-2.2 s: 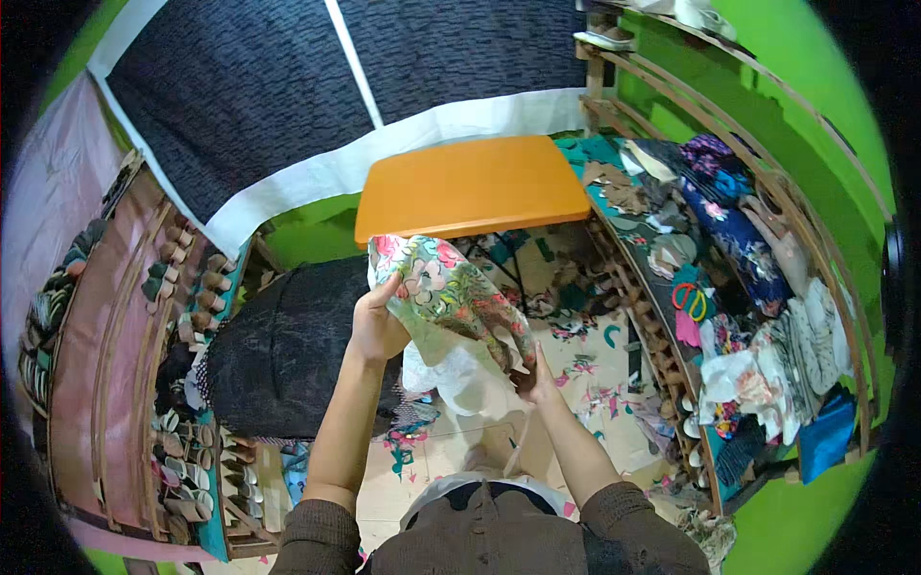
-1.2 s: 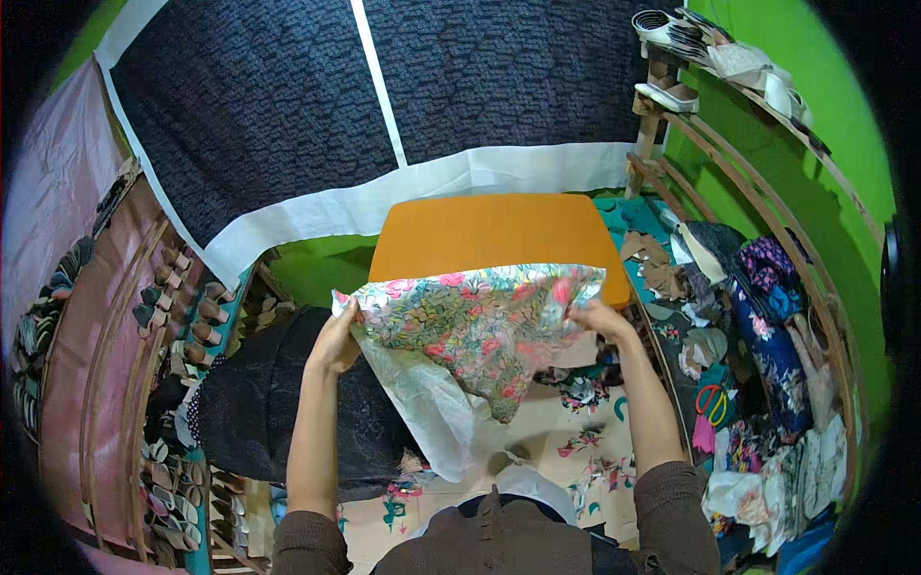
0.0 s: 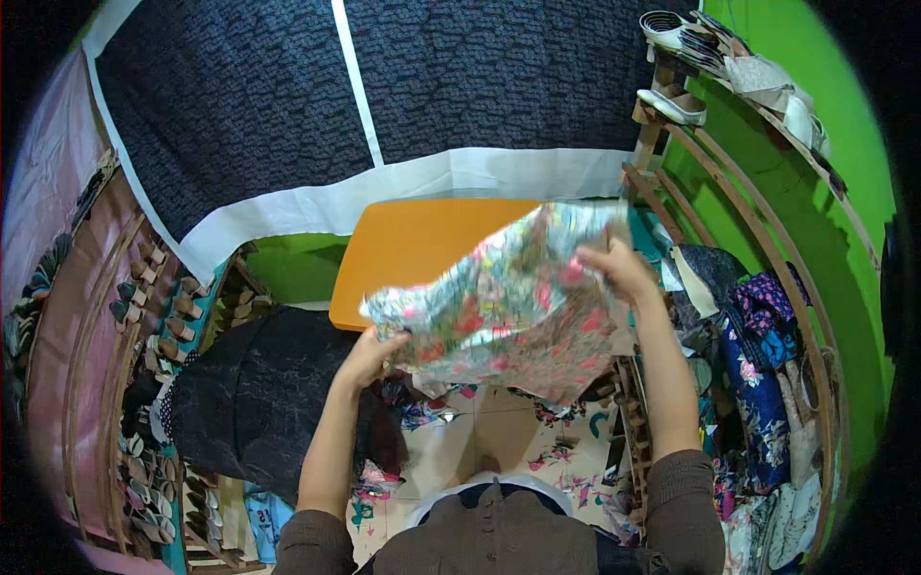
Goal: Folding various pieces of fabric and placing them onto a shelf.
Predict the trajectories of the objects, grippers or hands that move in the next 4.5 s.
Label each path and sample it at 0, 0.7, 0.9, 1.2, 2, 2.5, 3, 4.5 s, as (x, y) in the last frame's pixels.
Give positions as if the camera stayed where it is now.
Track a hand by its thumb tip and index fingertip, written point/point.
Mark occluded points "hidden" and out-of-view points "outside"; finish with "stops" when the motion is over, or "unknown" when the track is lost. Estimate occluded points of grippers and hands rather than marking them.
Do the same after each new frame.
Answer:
floral fabric with pink roses: (511, 305) (492, 317) (486, 307) (488, 243) (472, 248) (470, 270) (471, 271) (477, 284)
left hand: (396, 322)/(402, 306) (378, 283)/(373, 295) (371, 256)/(366, 261) (369, 191)/(355, 184) (399, 191)/(386, 181) (462, 303)/(456, 283) (413, 342)/(401, 327) (408, 368)/(392, 364)
right hand: (593, 242)/(589, 235) (604, 245)/(601, 251) (607, 226)/(606, 229) (587, 157)/(603, 148) (542, 176)/(546, 179) (504, 275)/(507, 258) (536, 309)/(537, 294) (595, 284)/(599, 270)

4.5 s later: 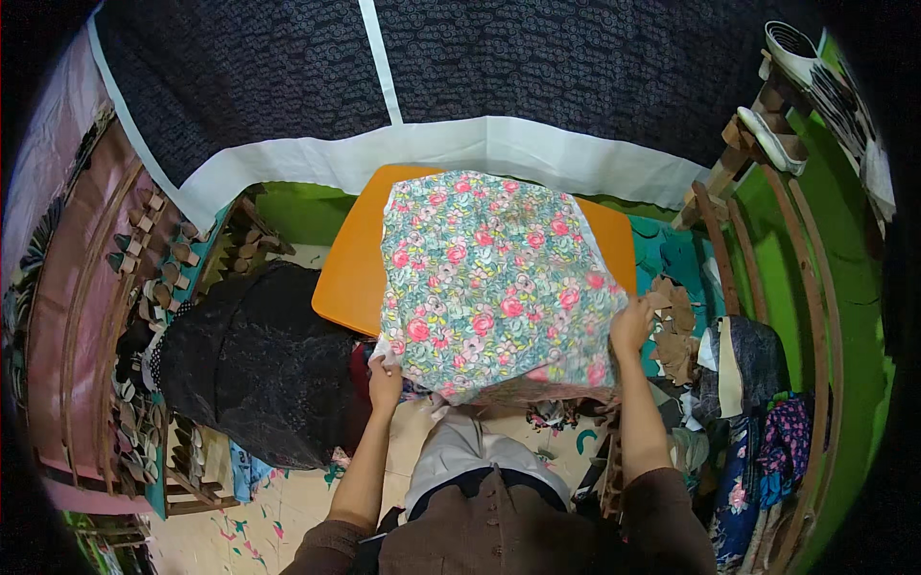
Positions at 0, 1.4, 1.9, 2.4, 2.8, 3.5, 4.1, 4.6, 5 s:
floral fabric with pink roses: (494, 285) (489, 267) (491, 270) (495, 264) (499, 262) (468, 374) (467, 403) (496, 315) (518, 263)
left hand: (399, 363)/(384, 353) (396, 306)/(390, 308) (400, 320)/(385, 319) (404, 325)/(395, 317) (393, 307)/(364, 260) (302, 351)/(314, 326) (313, 334)/(314, 319) (358, 265)/(355, 258) (383, 196)/(371, 186)
right hand: (625, 313)/(633, 298) (600, 268)/(607, 266) (594, 283)/(610, 282) (604, 303)/(607, 297) (635, 258)/(631, 245) (658, 341)/(661, 333) (673, 338)/(675, 333) (643, 287)/(645, 280) (658, 223)/(666, 221)

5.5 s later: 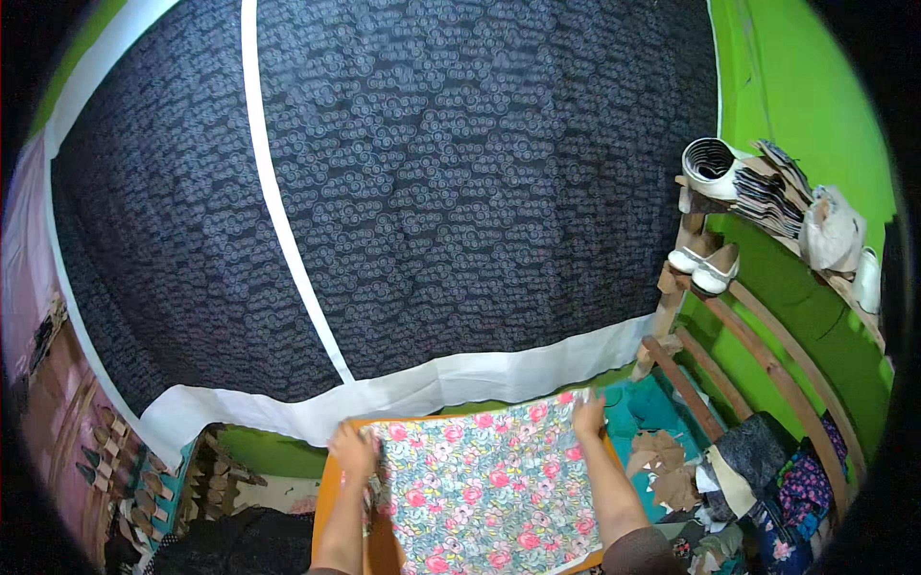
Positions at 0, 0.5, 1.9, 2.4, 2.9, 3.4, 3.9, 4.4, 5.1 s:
floral fabric with pink roses: (486, 489) (478, 487) (486, 496) (507, 504) (512, 503) (479, 495) (475, 415) (455, 509) (447, 518)
left hand: (373, 434)/(354, 423) (429, 498)/(417, 479) (444, 567)/(438, 543) (469, 500)/(461, 496) (450, 461)/(447, 451) (447, 448)/(452, 449) (375, 388)/(379, 369) (364, 525)/(355, 534) (425, 569)/(428, 544)
right hand: (577, 401)/(587, 391) (505, 509)/(513, 489) (475, 574)/(476, 553) (583, 546)/(599, 542) (563, 531)/(582, 539) (558, 515)/(552, 510) (598, 436)/(604, 422) (542, 542)/(544, 540) (453, 555)/(463, 536)

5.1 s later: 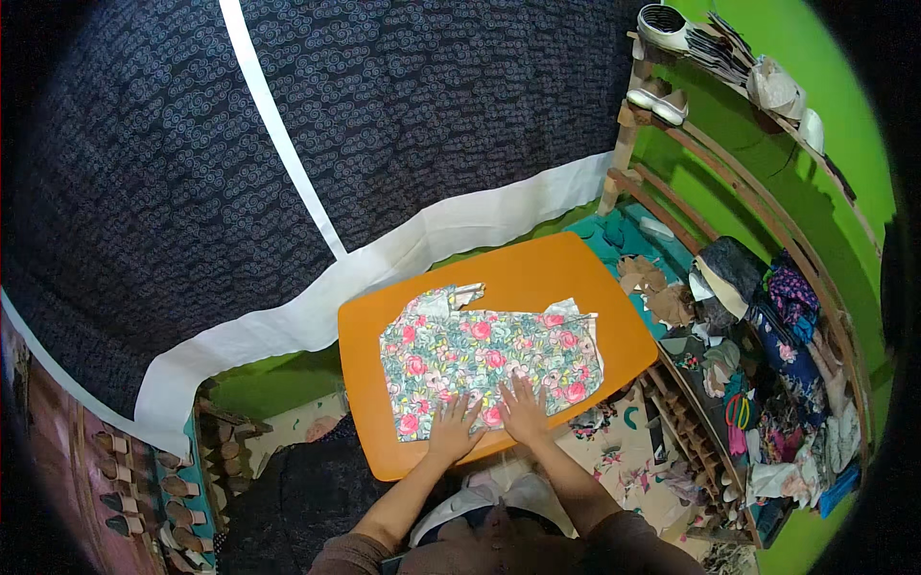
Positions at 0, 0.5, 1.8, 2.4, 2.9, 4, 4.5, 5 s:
floral fabric with pink roses: (486, 367) (482, 359) (459, 376) (457, 328) (486, 371) (503, 375) (508, 378) (501, 385)
left hand: (485, 429)/(478, 400) (418, 415)/(413, 392) (457, 415)/(455, 415) (392, 358)/(385, 349) (474, 451)/(465, 457) (488, 340)/(459, 327) (499, 333)/(483, 327) (489, 374)/(465, 363)
right hand: (503, 405)/(505, 382) (529, 400)/(536, 380) (487, 347)/(477, 315) (463, 277)/(448, 276) (553, 354)/(548, 358) (522, 358)/(511, 329) (519, 346)/(505, 345) (530, 358)/(512, 348)

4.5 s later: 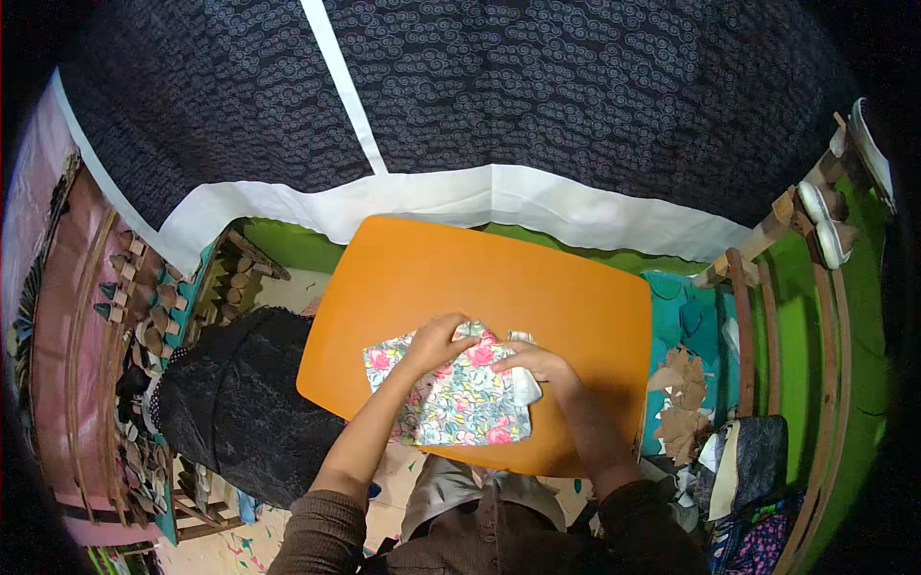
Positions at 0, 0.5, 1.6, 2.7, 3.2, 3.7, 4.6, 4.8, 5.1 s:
floral fabric with pink roses: (458, 388) (440, 386) (445, 388) (428, 358) (425, 368) (456, 385) (729, 464) (754, 453) (779, 439)
left hand: (478, 342)/(470, 324) (446, 371)/(431, 345) (439, 376)/(436, 345) (468, 392)/(466, 360) (421, 410)/(396, 391) (426, 400)/(415, 380) (694, 412)/(702, 402) (729, 407)/(732, 399) (758, 402)/(767, 382)
right hand: (492, 367)/(487, 352) (492, 386)/(493, 359) (506, 377)/(519, 351) (487, 392)/(481, 381) (502, 348)/(525, 319) (486, 406)/(474, 393) (689, 496)/(710, 481) (721, 482)/(742, 477) (750, 462)/(769, 472)

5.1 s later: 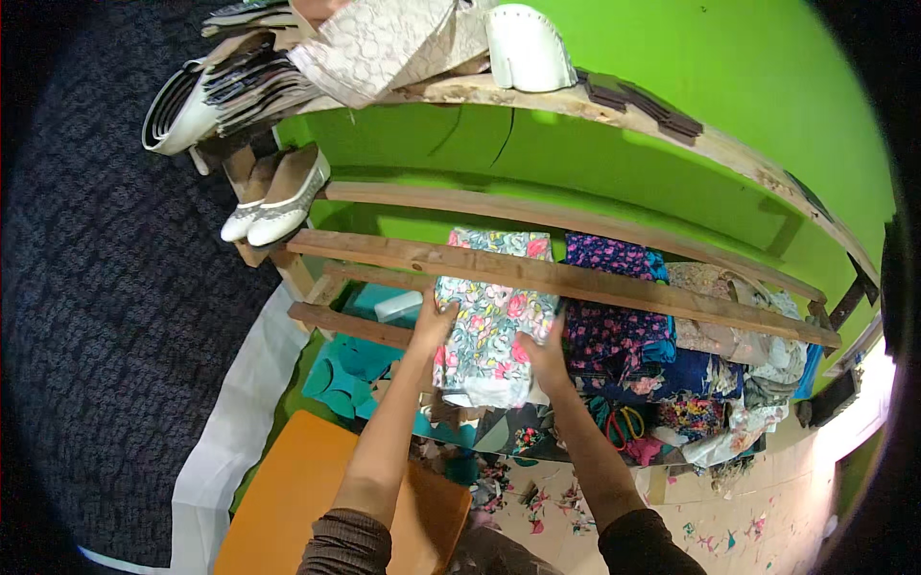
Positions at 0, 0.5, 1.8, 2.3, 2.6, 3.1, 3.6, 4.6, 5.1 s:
floral fabric with pink roses: (494, 316) (491, 327) (497, 361) stops
left hand: (458, 303)/(443, 280) (493, 352)/(488, 328) outside outside outside outside unknown
right hand: (520, 335)/(550, 298) (504, 348)/(523, 326) outside outside outside outside unknown

